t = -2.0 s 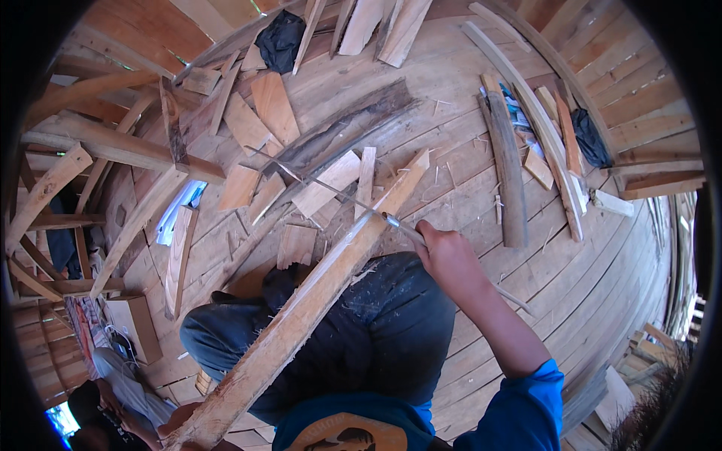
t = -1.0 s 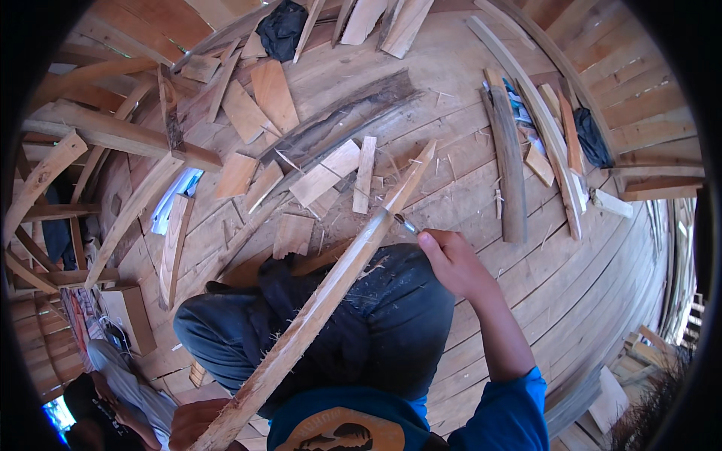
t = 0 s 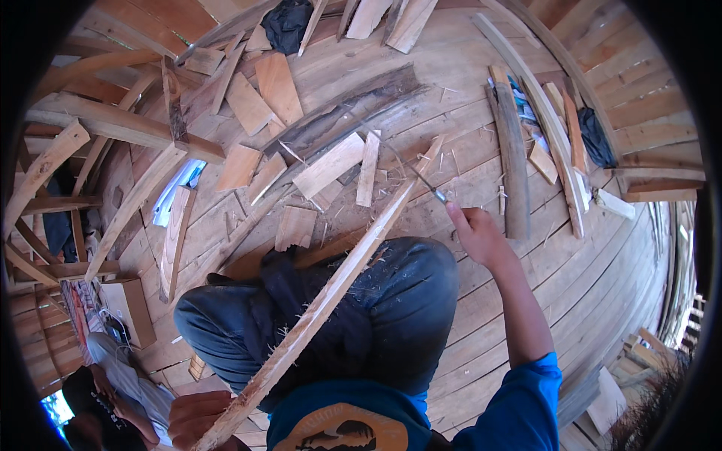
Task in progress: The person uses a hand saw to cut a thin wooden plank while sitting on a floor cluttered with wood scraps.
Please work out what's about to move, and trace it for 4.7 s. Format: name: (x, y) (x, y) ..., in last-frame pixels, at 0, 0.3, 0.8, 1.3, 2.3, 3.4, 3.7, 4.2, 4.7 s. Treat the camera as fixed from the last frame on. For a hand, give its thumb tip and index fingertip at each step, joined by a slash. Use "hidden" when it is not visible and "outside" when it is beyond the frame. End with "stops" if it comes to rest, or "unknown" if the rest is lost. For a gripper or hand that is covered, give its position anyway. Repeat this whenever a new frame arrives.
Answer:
long thin wooden plank: (335, 292) (358, 288) (349, 286) (352, 289) (337, 276) (306, 265) (317, 271) (311, 268) (300, 262)
hand saw: (438, 194) (435, 202) (436, 217) (442, 209) (409, 215) (404, 204) (427, 192) (404, 202) (414, 176)
left hand: outside/(208, 421) outside/(228, 437) outside/(218, 428) outside/(219, 419) (207, 442)/(191, 401) (168, 407)/(159, 379) (173, 422)/(166, 391) (164, 417)/(156, 386) (159, 416)/(147, 383)
right hand: (446, 207)/(458, 231) (451, 212)/(465, 234) (444, 234)/(453, 249) (447, 224)/(459, 243) (429, 217)/(440, 238) (415, 219)/(436, 239) (436, 204)/(452, 230) (414, 213)/(430, 238) (421, 188)/(434, 214)

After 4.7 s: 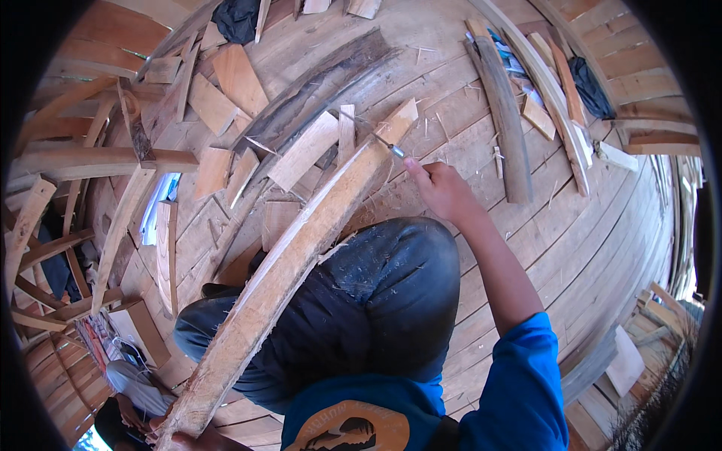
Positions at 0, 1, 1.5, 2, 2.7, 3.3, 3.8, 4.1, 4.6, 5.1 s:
long thin wooden plank: (289, 258) (288, 253) (293, 280) (297, 356) (306, 358) (306, 419) (304, 441) (313, 439) (316, 417) (251, 398)
hand saw: (396, 150) (412, 134) (436, 136) (485, 221) (381, 315) (397, 337) (392, 368) (415, 342) (413, 318) (375, 298)
left hand: (177, 440)/(161, 409) (168, 437)/(147, 404) (203, 432)/(180, 392) (263, 423)/(259, 404) (305, 422)/(265, 386) outside outside outside outside outside
right hand: (405, 162)/(424, 188) (422, 147)/(437, 172) (443, 148)/(453, 170) (489, 236)/(470, 256) (386, 333)/(394, 335) (402, 353)/(411, 359) (395, 383)/(405, 383) (419, 359)/(423, 362) (418, 336)/(427, 338) (382, 313)/(392, 321)

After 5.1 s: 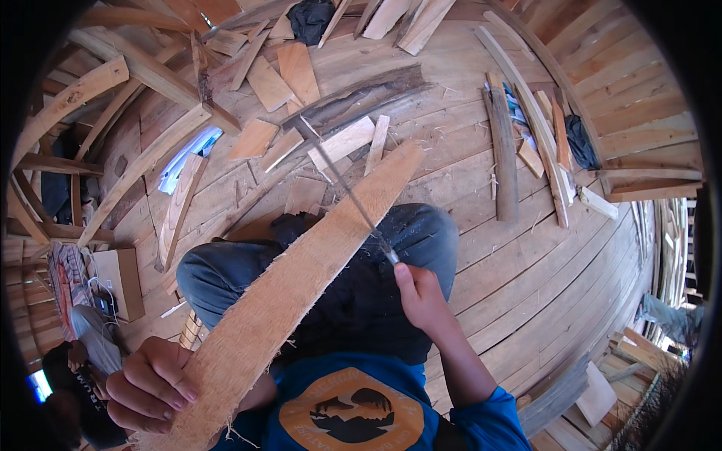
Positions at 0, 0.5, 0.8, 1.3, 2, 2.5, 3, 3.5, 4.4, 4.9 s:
long thin wooden plank: (291, 284) (283, 281) (287, 274) (294, 268) (303, 258) hidden hidden hidden hidden hidden
hand saw: (390, 255) (397, 233) (402, 244) (408, 228) (406, 220) (418, 200) (429, 186) (432, 179) (434, 185) (438, 182)
left hand: (134, 441)/(165, 426) outside/(160, 426) outside/(162, 430) outside/(159, 429) (168, 434)/(152, 412) unknown
right hand: (397, 264)/(399, 283) (404, 245)/(408, 269) (410, 253)/(413, 279) (414, 238)/(416, 263) (414, 229)/(423, 253) (425, 208)/(442, 228) (436, 193)/(445, 213) (440, 188)/(448, 207) stops

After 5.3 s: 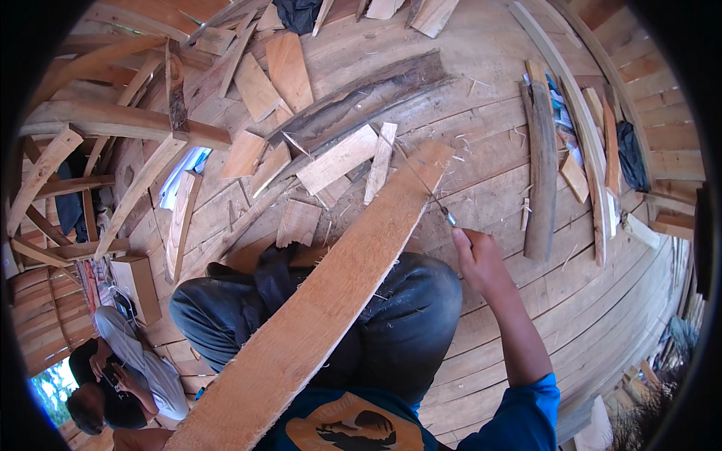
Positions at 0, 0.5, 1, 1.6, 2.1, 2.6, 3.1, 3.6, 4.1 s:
long thin wooden plank: hidden hidden hidden hidden hidden (263, 342) (222, 413) (208, 404) (211, 389)
hand saw: (448, 216) (462, 197) (467, 196) (480, 198) (467, 195) (449, 288) (427, 297) (436, 260) (474, 209)
right hand: (455, 222)/(463, 242) (465, 209)/(473, 230) (468, 208)/(479, 231) (484, 207)/(497, 229) (473, 206)/(484, 230) (448, 316)/(451, 302) (428, 325)/(443, 308) (436, 287)/(451, 278) (475, 233)/(485, 225)

